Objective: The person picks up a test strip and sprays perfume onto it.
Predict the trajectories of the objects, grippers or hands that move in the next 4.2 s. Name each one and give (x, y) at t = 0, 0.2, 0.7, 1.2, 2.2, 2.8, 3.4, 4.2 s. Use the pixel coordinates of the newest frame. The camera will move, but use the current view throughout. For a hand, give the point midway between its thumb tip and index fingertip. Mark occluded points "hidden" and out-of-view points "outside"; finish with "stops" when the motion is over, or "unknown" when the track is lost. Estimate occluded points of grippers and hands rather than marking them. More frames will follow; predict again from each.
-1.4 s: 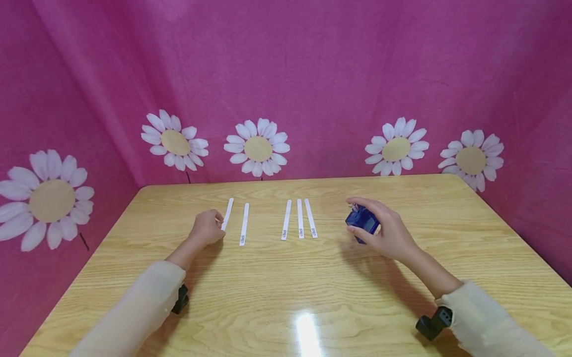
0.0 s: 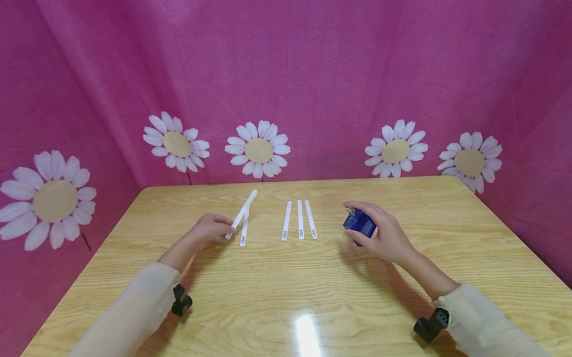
blue perfume bottle: (359, 224) (359, 224) (358, 225) (350, 222) (334, 224) (336, 225) (351, 223) (355, 221)
white paper test strip: (242, 212) (246, 212) (256, 216) (266, 222) (282, 225) (283, 223) (273, 217) (276, 217)
left hand: (241, 227) (247, 227) (254, 230) (260, 234) (273, 236) (275, 235) (271, 229) (278, 226)
right hand: (347, 216) (347, 216) (345, 216) (338, 215) (320, 217) (322, 217) (338, 213) (342, 213)

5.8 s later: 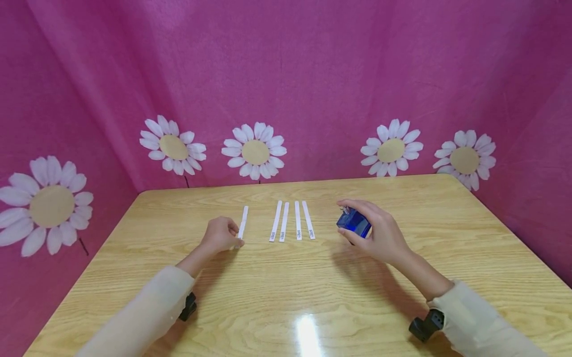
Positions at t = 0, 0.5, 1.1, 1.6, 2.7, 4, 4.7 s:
blue perfume bottle: (354, 222) (356, 223) (357, 225) (357, 225) (355, 227) (346, 229) (339, 229)
white paper test strip: (242, 225) (240, 224) (241, 225) (243, 225) (248, 227) (261, 232) (272, 235)
left hand: (246, 236) (236, 236) (235, 235) (236, 235) (242, 234) (258, 239) (266, 246)
right hand: (341, 215) (342, 216) (344, 217) (344, 217) (341, 219) (332, 221) (326, 221)

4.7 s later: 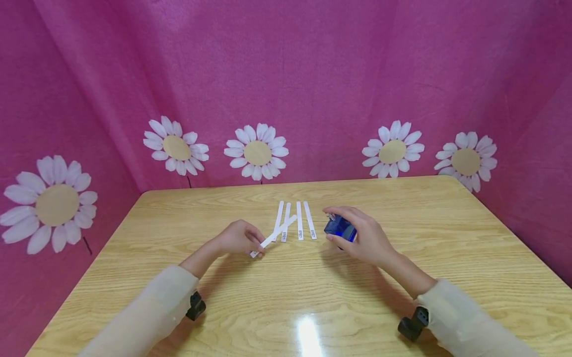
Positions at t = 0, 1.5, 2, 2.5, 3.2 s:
blue perfume bottle: (341, 229) (333, 234) (340, 235) (347, 229) (355, 222)
white paper test strip: (274, 235) (279, 229) (269, 221) stops
left hand: (268, 246) (273, 241) (267, 232) stops
right hand: (328, 221) (319, 228) (327, 228) (335, 220) (344, 212)

